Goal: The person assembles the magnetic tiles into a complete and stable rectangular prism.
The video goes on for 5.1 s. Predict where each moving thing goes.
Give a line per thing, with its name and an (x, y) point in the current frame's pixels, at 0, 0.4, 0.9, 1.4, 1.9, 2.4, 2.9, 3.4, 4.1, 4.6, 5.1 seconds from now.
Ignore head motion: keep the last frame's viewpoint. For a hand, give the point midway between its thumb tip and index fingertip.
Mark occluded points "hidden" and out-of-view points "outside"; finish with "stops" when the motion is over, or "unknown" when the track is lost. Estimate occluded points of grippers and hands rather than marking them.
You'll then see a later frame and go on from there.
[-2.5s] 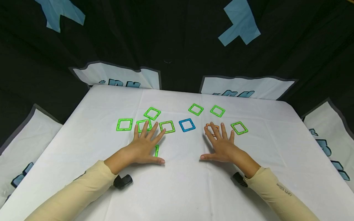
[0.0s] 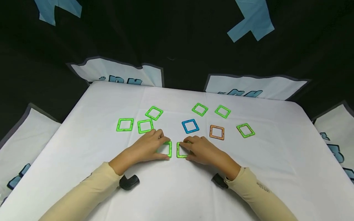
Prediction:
green square magnetic tile: (164, 149) (169, 148) (171, 150) (170, 152) stops
green square magnetic tile: (125, 125) (125, 125) (125, 125) (125, 125) (125, 125) (125, 125) (125, 125) (126, 126) (140, 138) (154, 146) (159, 151)
left hand: (165, 150) (171, 149) (172, 151) (171, 152) (171, 154) (165, 147) (133, 124) (128, 126) (141, 139) (152, 147) (156, 151)

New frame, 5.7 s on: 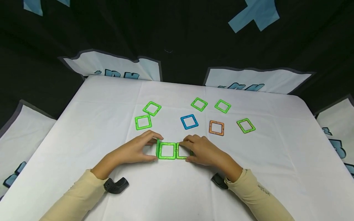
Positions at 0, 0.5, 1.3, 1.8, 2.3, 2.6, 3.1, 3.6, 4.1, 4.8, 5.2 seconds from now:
green square magnetic tile: (143, 122) (143, 122) (142, 124) (147, 126) (158, 130) (162, 131) (167, 132) (166, 138) stops
right hand: (178, 152) (178, 152) (143, 126) (145, 127) (154, 132) (160, 134) (166, 133) (166, 138) (166, 138) (164, 137) (159, 118)

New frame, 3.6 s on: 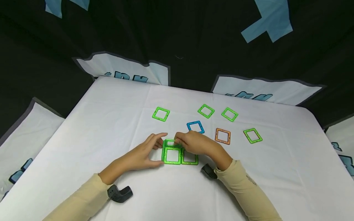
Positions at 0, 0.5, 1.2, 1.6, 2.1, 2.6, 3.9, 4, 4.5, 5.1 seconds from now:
green square magnetic tile: (161, 114) (161, 114) (161, 114) (161, 114) (161, 115) (166, 118) (172, 148) stops
right hand: (172, 142) (172, 143) (170, 142) (166, 122) (156, 114) (162, 117) (168, 149) (168, 149) (168, 150) (175, 143)

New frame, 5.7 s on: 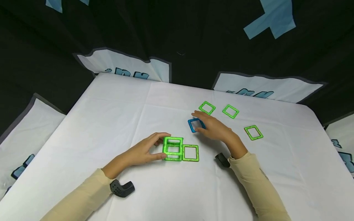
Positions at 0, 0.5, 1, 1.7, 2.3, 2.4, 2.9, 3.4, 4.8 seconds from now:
blue square magnetic tile: (196, 125) (197, 126) (201, 135) (202, 144) (175, 163) (174, 162) (171, 160) stops
right hand: (189, 122) (193, 122) (196, 125) (199, 141) (175, 161) (173, 161) (172, 159) (175, 158) (217, 132)

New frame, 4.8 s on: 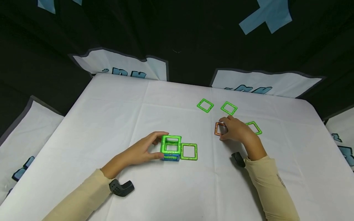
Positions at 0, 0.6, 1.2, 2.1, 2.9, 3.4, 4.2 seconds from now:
orange and blue square magnetic tile: (222, 130) (210, 132) (190, 137) (190, 140) stops
green square magnetic tile: (205, 106) (205, 106) (205, 106) (205, 106) (205, 106) (203, 114) (195, 140)
right hand: (215, 130) (205, 132) (187, 138) (184, 139) (199, 103) (198, 113) (189, 139)

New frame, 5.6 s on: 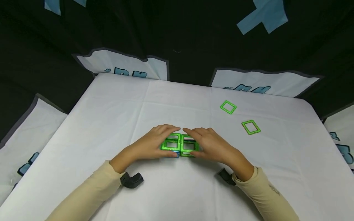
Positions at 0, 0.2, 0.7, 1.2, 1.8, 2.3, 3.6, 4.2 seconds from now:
green square magnetic tile: (228, 107) (228, 107) (228, 107) (228, 108) (219, 125) (201, 152) (189, 155) (189, 154)
right hand: (183, 142) (183, 141) (201, 116) (227, 106) (220, 120) (202, 145) (191, 153) (191, 154)

